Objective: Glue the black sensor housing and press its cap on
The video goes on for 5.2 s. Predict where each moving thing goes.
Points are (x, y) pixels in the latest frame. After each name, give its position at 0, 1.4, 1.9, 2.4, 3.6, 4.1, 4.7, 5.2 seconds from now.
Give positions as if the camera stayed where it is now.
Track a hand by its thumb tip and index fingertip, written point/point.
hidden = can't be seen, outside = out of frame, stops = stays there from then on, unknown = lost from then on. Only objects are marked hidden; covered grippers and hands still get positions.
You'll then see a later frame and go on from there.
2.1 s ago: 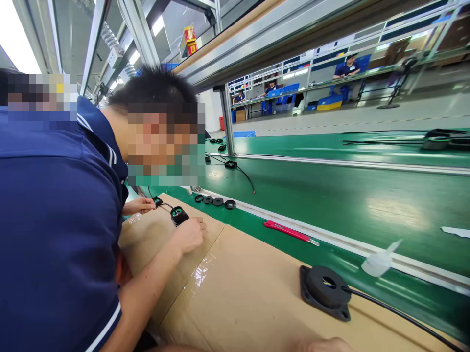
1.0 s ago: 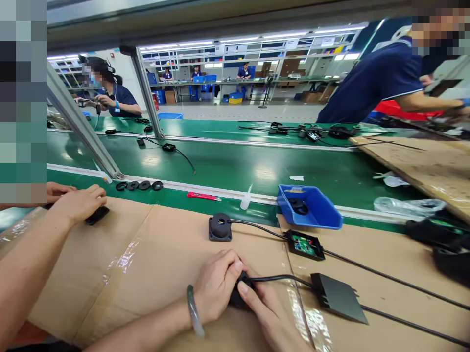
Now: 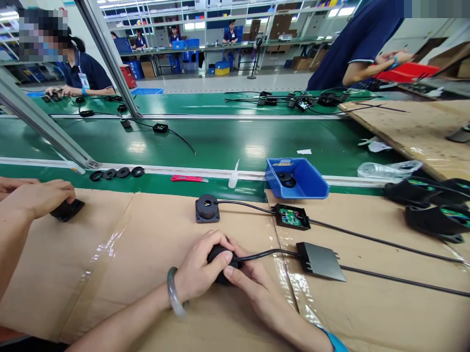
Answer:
black sensor housing with cable and closed box: (222, 263) (222, 259) hidden hidden (230, 257) (229, 261) (226, 260) (223, 262)
black sensor housing with cable and open circuit box: (207, 207) (206, 209) (162, 205) (108, 217) (117, 210) stops
left hand: (231, 253)/(230, 254) (214, 221)/(201, 197) (165, 212)/(159, 198) (188, 224)/(189, 200) (236, 240)/(244, 253) (233, 236)/(246, 251) (237, 247)/(244, 256) (235, 244)/(237, 259)
right hand: (227, 264)/(218, 237) (232, 260)/(223, 245) unknown

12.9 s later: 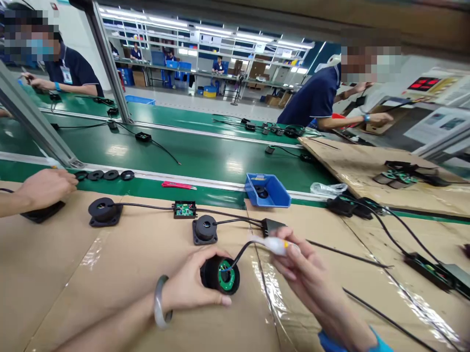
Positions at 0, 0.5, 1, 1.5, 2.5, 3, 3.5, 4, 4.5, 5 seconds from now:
white glue bottle: (277, 245) (292, 278) (285, 278) (277, 280) (269, 281) (269, 279) (271, 288) (271, 285) (271, 284) (290, 277)
left hand: (234, 307)/(230, 262) (233, 304)/(234, 265) (224, 291)/(236, 265) (224, 287)/(237, 264) (227, 287)/(237, 264) (227, 287)/(238, 266) (226, 289)/(237, 266) (225, 288)/(237, 265) (224, 288)/(237, 268) (238, 304)/(227, 266)
right hand: (283, 240)/(274, 236) (300, 272)/(284, 268) (273, 275)/(273, 271) (264, 278)/(265, 273) (256, 281)/(256, 273) (255, 277)/(256, 271) (257, 285)/(256, 279) (255, 282)/(256, 272) (257, 282)/(256, 279) (288, 278)/(281, 269)

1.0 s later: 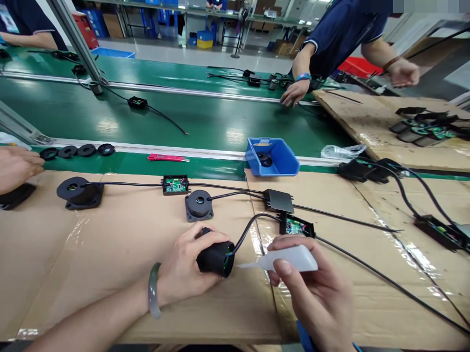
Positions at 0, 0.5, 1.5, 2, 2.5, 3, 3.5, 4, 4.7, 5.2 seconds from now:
white glue bottle: (289, 260) (279, 263) (270, 267) (270, 263) (271, 274) (271, 270) (271, 269) (297, 264) (259, 273) (261, 272)
left hand: (218, 268)/(232, 243) (219, 264)/(232, 242) (222, 265)/(232, 242) (221, 264)/(233, 244) (220, 266)/(233, 245) (220, 265)/(232, 243) (219, 265)/(232, 246) (232, 284)/(221, 244) (236, 297)/(221, 247) (235, 296)/(222, 246)
right hand: (275, 256)/(274, 250) (263, 260)/(264, 255) (253, 265)/(254, 257) (253, 259)/(254, 254) (254, 269)/(254, 264) (253, 264)/(254, 255) (254, 265)/(254, 262) (294, 263)/(285, 253) (243, 267)/(247, 254) (246, 270)/(247, 259)

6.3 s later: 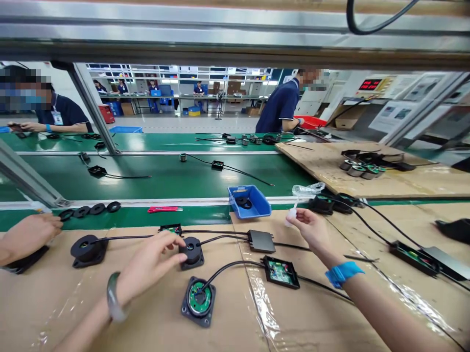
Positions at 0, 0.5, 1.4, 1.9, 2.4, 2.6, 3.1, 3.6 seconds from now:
black sensor housing with cable and open circuit box: (199, 299) (199, 299) (201, 301) (199, 302) (200, 302) (198, 310) (200, 307) (201, 307)
round black cap: hidden (246, 202) (158, 297) (159, 307) (199, 295) (197, 302) (199, 296) (200, 297)
left hand: (186, 255)/(185, 252) (243, 204)/(248, 200) (164, 289)/(164, 293) (158, 313)/(174, 291) (203, 313)/(206, 286) (199, 315)/(200, 291) (200, 309)/(206, 305) (203, 311)/(209, 306)
right hand: (285, 208)/(289, 212) (297, 221)/(312, 208) (221, 287)/(217, 281) (212, 319)/(220, 299) (209, 315)/(221, 303) (212, 312)/(220, 300) (234, 299)/(220, 295) (235, 298)/(222, 294)

